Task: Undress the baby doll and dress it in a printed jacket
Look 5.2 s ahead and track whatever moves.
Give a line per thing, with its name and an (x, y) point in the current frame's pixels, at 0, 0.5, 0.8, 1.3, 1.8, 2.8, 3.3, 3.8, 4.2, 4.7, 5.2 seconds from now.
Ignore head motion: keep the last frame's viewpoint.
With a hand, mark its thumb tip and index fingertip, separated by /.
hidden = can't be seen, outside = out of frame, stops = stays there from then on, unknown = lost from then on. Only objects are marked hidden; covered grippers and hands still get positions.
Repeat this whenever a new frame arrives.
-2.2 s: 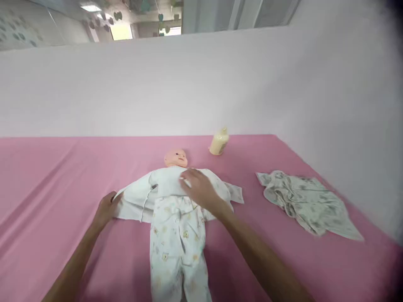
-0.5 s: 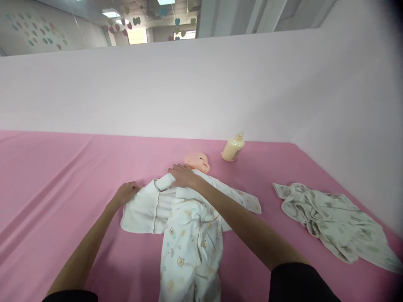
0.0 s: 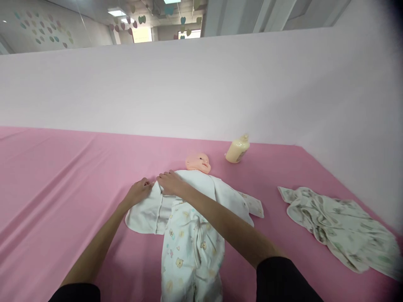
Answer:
baby doll with white cloth body: (194, 190) (196, 188) (197, 188) (197, 187) (194, 187) (195, 188) (192, 187) (189, 186) (196, 186) (189, 183) (189, 182)
white baby jacket with yellow print: (148, 211) (147, 213) (147, 214) (148, 213) (149, 209) (227, 202) (233, 203) (230, 202) (232, 204) (241, 198) (242, 201)
left hand: (154, 182)/(149, 188) (144, 186)/(144, 189) (143, 187)/(143, 189) (144, 187)/(144, 188) (145, 177)/(151, 176) (177, 182)/(173, 172) (173, 181)/(170, 171) (170, 183)/(168, 173) (209, 189)/(210, 183) (217, 189)/(217, 184) (219, 188)/(221, 187)
right hand: (163, 190)/(159, 182) (162, 189)/(163, 180) (164, 185)/(165, 178) (162, 181)/(164, 173) (154, 185)/(158, 174) (258, 198)/(258, 206) (282, 192)/(280, 200) (277, 193)/(276, 201) (254, 192)/(259, 200) (267, 190)/(275, 200) (261, 195)/(269, 204)

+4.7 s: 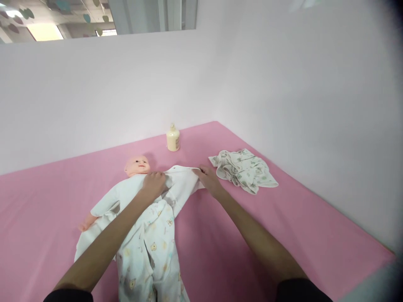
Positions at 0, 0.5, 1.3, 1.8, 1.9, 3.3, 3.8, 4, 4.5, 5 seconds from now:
white baby jacket with yellow print: (181, 185) (184, 186) (187, 187) (194, 190) (194, 190) (195, 189) (193, 195) (193, 196) (196, 190) (198, 194)
left hand: (164, 185)/(163, 180) (165, 183)/(168, 181) (169, 186)/(169, 182) (170, 187)/(173, 181) (170, 187)/(173, 181) (181, 186)/(177, 183) (178, 185)/(183, 181) (181, 186)/(184, 183) (185, 186)/(184, 182) (188, 187)/(182, 180)
right hand: (195, 169)/(202, 174) (195, 175)/(202, 179) (211, 169)/(214, 172) (226, 159)/(228, 164) (224, 161)/(226, 165) (215, 171)/(226, 174) (193, 182)/(198, 185) (195, 182)/(197, 183) (205, 180)/(209, 178) (203, 179)/(206, 180)

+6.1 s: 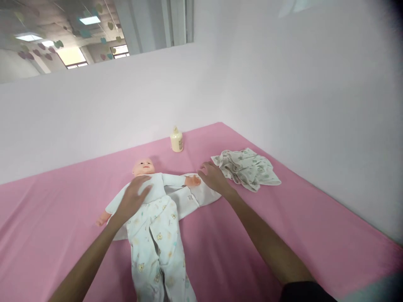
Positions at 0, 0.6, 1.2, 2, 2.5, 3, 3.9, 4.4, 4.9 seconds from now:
white baby jacket with yellow print: (196, 195) (203, 194) (203, 194) (129, 217) (113, 229) (43, 258) (78, 237) (55, 242) (46, 248)
left hand: (151, 185)/(152, 177) (131, 202)/(139, 204) (134, 204)/(141, 200) (123, 224)/(112, 221) (82, 237)/(76, 245) outside/(0, 257) (58, 234)/(55, 240) (39, 233)/(31, 233) (132, 210)/(140, 208)
right hand: (200, 170)/(199, 170) (167, 186)/(164, 193) (161, 190)/(156, 200) (165, 193)/(158, 204) unknown

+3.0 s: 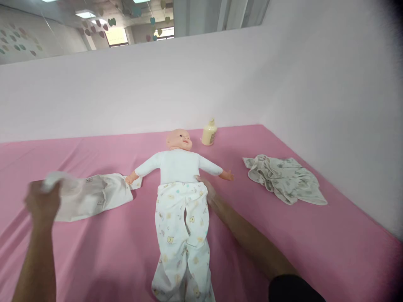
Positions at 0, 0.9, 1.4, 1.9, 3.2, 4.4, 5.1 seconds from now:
baby doll with white cloth body: (180, 170) (178, 169) (178, 169) (178, 169) (173, 181) stops
white baby jacket with yellow print: (91, 195) (110, 191) (95, 188) (90, 190) stops
white printed baby pants: (183, 232) (183, 232) (183, 232) (183, 232) (178, 229) (179, 237) (180, 244)
left hand: (60, 181)/(63, 185) (97, 184)/(94, 188) (85, 178)/(79, 176) (161, 180)/(166, 182) (158, 182)/(161, 183) (161, 196)/(156, 200) (161, 225)/(158, 214)
right hand: (194, 177)/(186, 181) (193, 176)/(191, 180) (192, 175)/(186, 179) (190, 174)/(188, 179) (191, 176)/(191, 180) (193, 197)/(196, 200) (194, 197)/(199, 203)

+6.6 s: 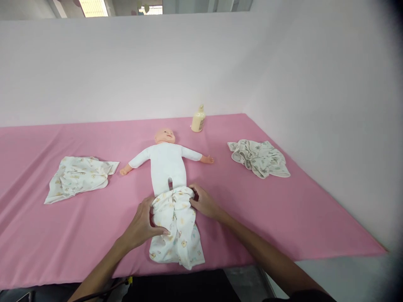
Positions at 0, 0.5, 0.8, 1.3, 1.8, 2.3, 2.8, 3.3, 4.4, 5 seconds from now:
white printed baby pants: (176, 224) (178, 227) (179, 227) (180, 229) (179, 234) (178, 242) (177, 242) (178, 258) stops
left hand: (167, 232)/(158, 198) (168, 232)/(161, 199) (170, 257)/(155, 204) (173, 252)/(156, 206) (171, 253)/(159, 206) (164, 256)/(158, 221) (164, 257)/(159, 226) (165, 257)/(160, 247) (167, 258)/(162, 240) (166, 248)/(165, 240)
right hand: (190, 199)/(187, 192) (191, 201)/(189, 195) (192, 200)/(188, 195) (193, 203)/(188, 199) (196, 214)/(191, 213) (194, 230)/(192, 219) (189, 250)/(190, 226) (192, 254)/(193, 243) (184, 255)/(191, 223) (186, 254)/(179, 238)

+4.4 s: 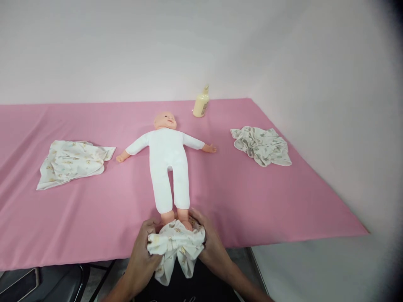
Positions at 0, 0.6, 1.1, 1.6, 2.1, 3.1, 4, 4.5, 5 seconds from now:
white printed baby pants: (177, 247) (178, 244) (177, 240) (179, 243) (181, 217) (182, 186) (189, 236) (175, 212) (186, 171)
left hand: (168, 243)/(162, 226) (167, 234)/(165, 226) (167, 232)/(168, 217) (163, 257)/(168, 233) (121, 217)/(157, 199) (154, 184)/(154, 194) (178, 232)/(176, 205) (139, 198)/(144, 197) (146, 130)/(129, 130)
right hand: (184, 240)/(192, 210) (188, 240)/(179, 224) (189, 242)/(185, 240) (201, 244)/(197, 232) (227, 189)/(204, 189) (209, 173)/(212, 185) (245, 226)/(247, 208) (210, 191)/(231, 193) (231, 113)/(249, 124)

